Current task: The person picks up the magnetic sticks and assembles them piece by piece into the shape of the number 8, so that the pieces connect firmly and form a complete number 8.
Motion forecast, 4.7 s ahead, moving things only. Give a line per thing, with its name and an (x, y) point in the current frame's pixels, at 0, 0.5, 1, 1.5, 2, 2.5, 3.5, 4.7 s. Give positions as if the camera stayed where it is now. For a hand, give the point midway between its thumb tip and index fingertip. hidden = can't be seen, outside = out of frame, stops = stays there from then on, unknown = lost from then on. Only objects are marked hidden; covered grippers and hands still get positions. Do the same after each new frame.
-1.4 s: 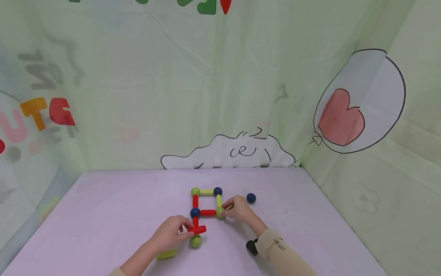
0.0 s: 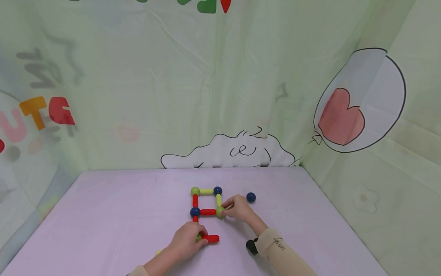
dark blue magnetic ball: (251, 197) (251, 197) (251, 197) (251, 197) (251, 197) (251, 197) (244, 210) (225, 237)
right hand: (231, 210) (231, 210) (230, 210) (237, 207) (254, 194) (260, 195) (254, 208) (233, 235)

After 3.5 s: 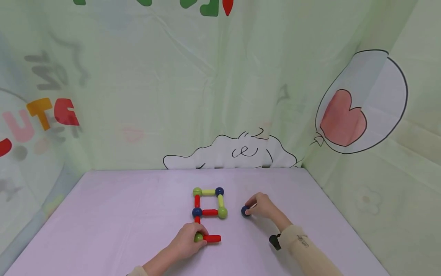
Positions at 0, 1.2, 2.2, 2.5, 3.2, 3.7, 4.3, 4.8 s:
dark blue magnetic ball: (246, 211) (226, 237) stops
yellow magnetic stick: hidden hidden hidden hidden (168, 252) (168, 253) (180, 238) (201, 224)
left hand: (219, 240) (219, 239) (213, 236) (202, 236) (186, 252) (182, 254) (192, 238) (214, 225)
right hand: (256, 209) (235, 235) stops

